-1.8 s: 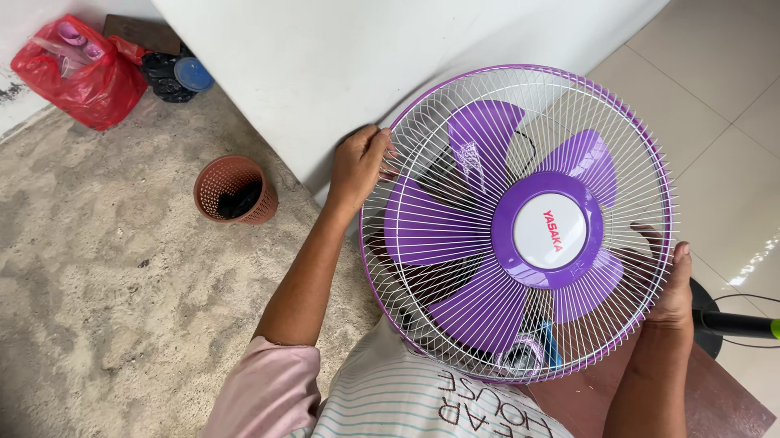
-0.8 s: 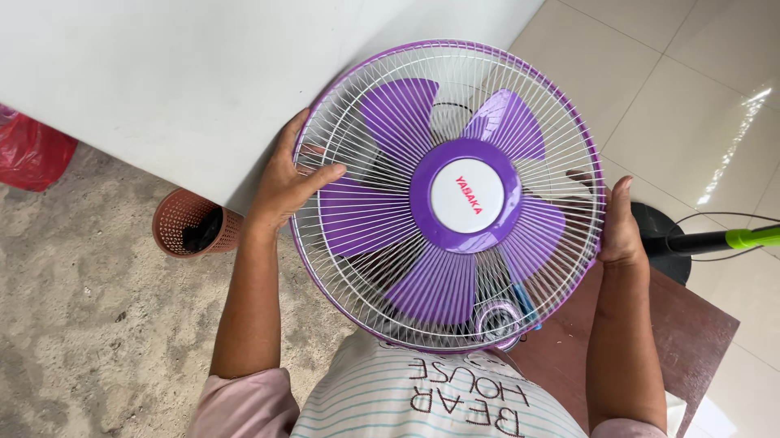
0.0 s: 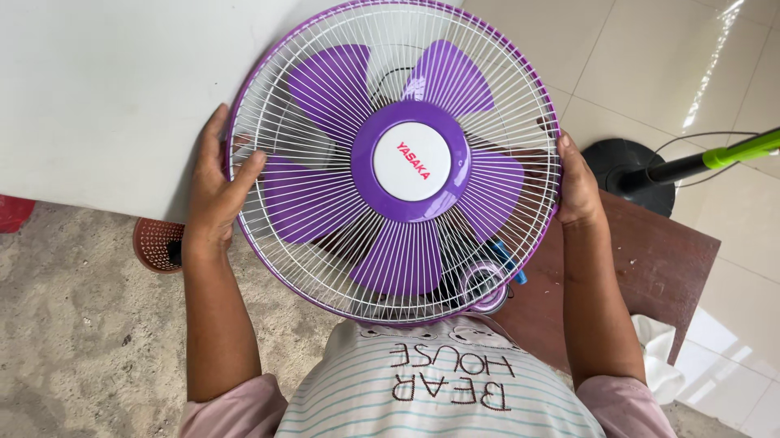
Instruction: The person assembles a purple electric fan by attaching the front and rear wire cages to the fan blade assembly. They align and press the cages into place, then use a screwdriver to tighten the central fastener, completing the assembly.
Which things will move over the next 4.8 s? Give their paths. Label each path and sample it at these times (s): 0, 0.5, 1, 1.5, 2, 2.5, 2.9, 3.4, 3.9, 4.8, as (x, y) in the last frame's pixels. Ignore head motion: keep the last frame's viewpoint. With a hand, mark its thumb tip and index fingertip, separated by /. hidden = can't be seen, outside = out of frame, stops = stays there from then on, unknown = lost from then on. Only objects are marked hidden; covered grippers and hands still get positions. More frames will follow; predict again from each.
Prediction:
white wire front fan cage with purple YASAKA badge: (403, 161) (393, 151) (374, 139) (378, 139) (388, 130) (402, 134) (401, 142) (408, 149) (407, 164) (418, 175)
purple plastic rim ring: (394, 161) (387, 147) (371, 139) (370, 143) (380, 134) (392, 141) (395, 142) (397, 149) (393, 164) (398, 168)
left hand: (267, 154)/(222, 109) (273, 172)/(204, 131) (258, 201)/(196, 191) (258, 193)/(205, 180) (230, 184)/(221, 165) (241, 187)/(240, 169) (260, 188)/(248, 178) (274, 207)/(249, 189) (276, 226)/(252, 210) (277, 232)/(265, 199)
right hand: (563, 135)/(535, 124) (550, 126)/(519, 120) (534, 112)/(504, 114) (534, 107)/(501, 111) (546, 110)/(508, 111) (565, 125)/(522, 121) (567, 129)/(526, 123) (560, 127)/(525, 122) (560, 128)/(519, 123) (557, 152)/(535, 152)

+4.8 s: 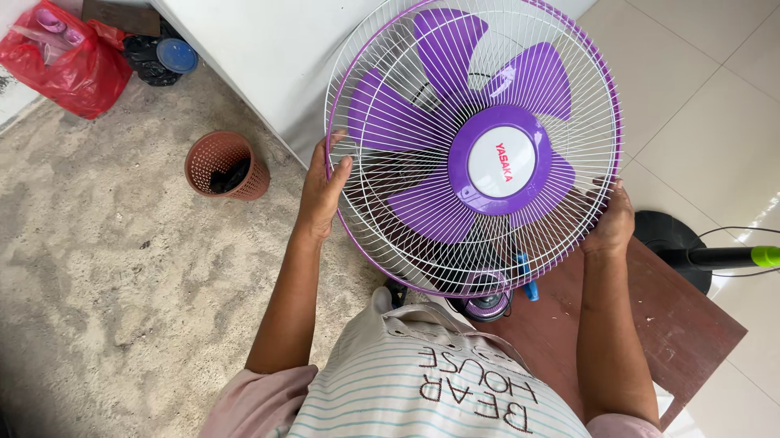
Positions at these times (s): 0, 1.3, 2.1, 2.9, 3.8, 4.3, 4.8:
white wire front fan cage with purple YASAKA badge: (490, 156) (602, 135) (661, 269) (606, 267) (608, 253) stops
purple plastic rim ring: (473, 144) (579, 131) (645, 265) (598, 270) (601, 255) stops
fan body with purple blades and white rear cage: (463, 131) (436, 69) (441, 64) (445, 73) (433, 81) (428, 81) (419, 85)
left hand: (350, 161)/(342, 133) (318, 130)/(311, 84) (306, 125)/(296, 73) (314, 131)/(305, 80) (315, 130)/(302, 90) (307, 144)/(297, 97) (306, 160)/(289, 119)
right hand: (623, 180)/(601, 175) (635, 249)/(630, 228) (670, 393)/(664, 370) (663, 372)/(656, 372) (429, 256)/(468, 222) (434, 280)/(444, 236) (437, 271)/(446, 232)

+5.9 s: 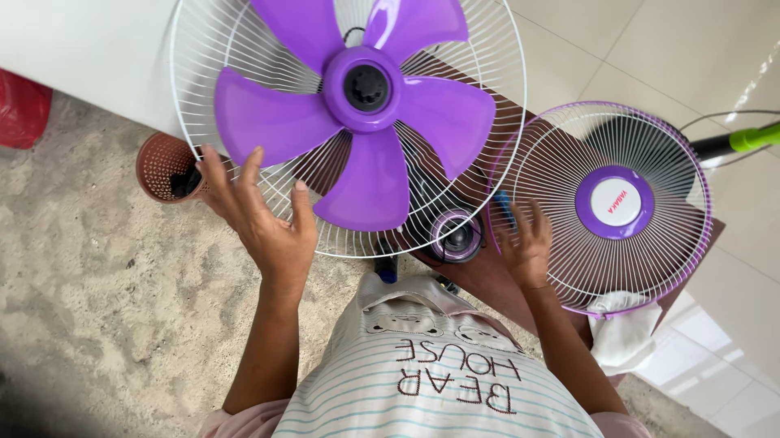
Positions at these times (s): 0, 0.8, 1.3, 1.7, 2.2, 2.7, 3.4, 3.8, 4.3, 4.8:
white wire front fan cage with purple YASAKA badge: (607, 206) (604, 201) (602, 203) (606, 208) (639, 217) (663, 207) (654, 216) (661, 249) (674, 243) (695, 250)
purple plastic rim ring: (600, 208) (598, 203) (596, 208) (599, 215) (622, 215) (639, 196) (630, 219) (639, 255) (656, 252) (680, 261)
left hand: (297, 178)/(261, 154) (537, 201)/(531, 177) (519, 183)/(504, 164) (515, 176)/(496, 162) (541, 175)/(545, 180) (564, 174)/(570, 171) (602, 204)/(596, 166) (576, 184)/(575, 160) (571, 186)/(568, 165) (582, 202)/(579, 186)
right hand: (500, 228)/(512, 203) (679, 296)/(683, 290) (689, 286)/(673, 278) (691, 295)/(688, 289) (700, 300)/(687, 276) (715, 287)/(700, 264) (679, 347)/(675, 321) (712, 405)/(704, 384) (741, 380)/(723, 361) (763, 364)/(769, 358)

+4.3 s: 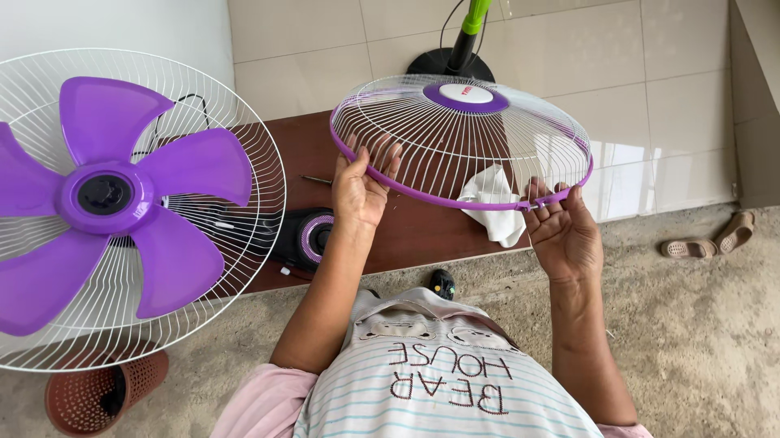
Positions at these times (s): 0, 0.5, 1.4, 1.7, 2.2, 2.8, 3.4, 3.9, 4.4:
white wire front fan cage with purple YASAKA badge: (463, 131) (478, 126) (462, 127) (462, 126) (462, 126) (507, 121) (464, 127) (458, 121) (415, 112)
purple plastic rim ring: (462, 146) (480, 140) (461, 140) (463, 138) (463, 140) (518, 131) (479, 120) (471, 108) (424, 88)
left hand: (360, 148)/(353, 134) (376, 154)/(374, 142) (412, 146)/(424, 140) (406, 143)/(418, 136) (400, 147)/(411, 143) (410, 204)/(430, 231) (527, 105)/(532, 58) (540, 93)/(509, 62) (425, 32)/(414, 31)
right hand: (575, 191)/(559, 186) (574, 169)/(573, 161) (508, 177)/(509, 163) (505, 189)/(525, 175) (589, 177)/(617, 173) (589, 148)/(588, 122) (527, 98)/(508, 91) (539, 107)/(543, 91) (519, 146)/(521, 136)

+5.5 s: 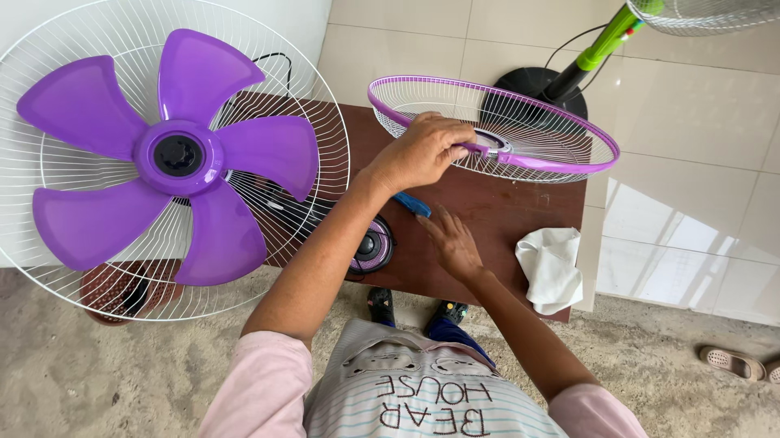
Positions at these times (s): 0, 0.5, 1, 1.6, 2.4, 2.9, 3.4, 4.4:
white wire front fan cage with purple YASAKA badge: (490, 131) (488, 125) (494, 143) (497, 175) (496, 173) (486, 177) (484, 177) (473, 177)
purple plastic rim ring: (494, 124) (491, 117) (496, 137) (503, 169) (502, 169) (493, 172) (489, 174) (549, 168)
blue-handled screwdriver: (409, 202) (428, 204) (545, 276) (521, 292) (485, 267) stops
left hand: (470, 153)/(471, 147) (470, 158)/(464, 145) (472, 177)/(462, 170) (476, 213)/(463, 202) (476, 225)/(461, 216) (483, 240)/(472, 217) (473, 239)/(480, 233) (452, 274)/(452, 266)
right hand: (437, 237)/(421, 216) (437, 231)/(432, 205) (544, 292)/(551, 277) (525, 302)/(536, 283) (513, 262)/(538, 248) (501, 235)/(510, 233) (499, 239)/(509, 235) (532, 240)/(532, 235)

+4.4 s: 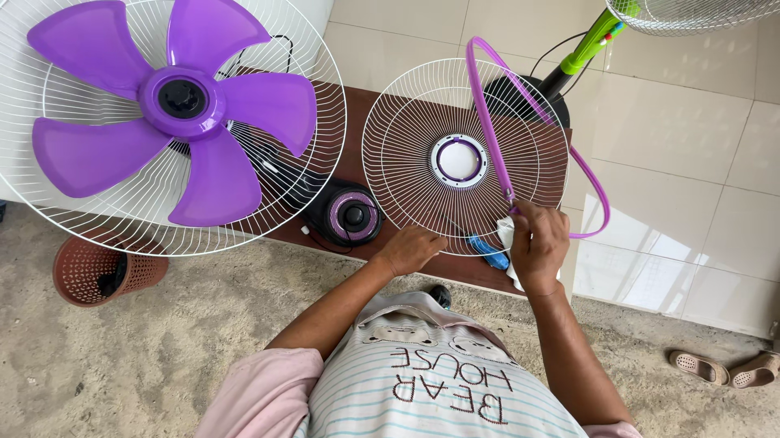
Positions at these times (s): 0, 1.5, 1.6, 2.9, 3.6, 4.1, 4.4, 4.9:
white wire front fan cage with purple YASAKA badge: (463, 158) (433, 158) stops
purple plastic rim ring: (536, 140) (440, 73) (428, 71) (137, 87) (155, 100) (154, 104) (158, 101) (169, 104)
left hand: (439, 252)/(439, 245) (330, 181)/(323, 151) (313, 189)/(303, 160) (88, 261)/(49, 257) (106, 246)/(79, 242) (107, 248)/(72, 241) (106, 246)/(67, 241) (75, 231)/(27, 222)
right hand: (518, 210)/(517, 206) (535, 199)/(542, 176) (532, 185)/(548, 156) (346, 44)/(342, 31) (330, 47)/(326, 36) (329, 50)/(323, 41) (326, 48)/(322, 39) (327, 41)/(321, 35)

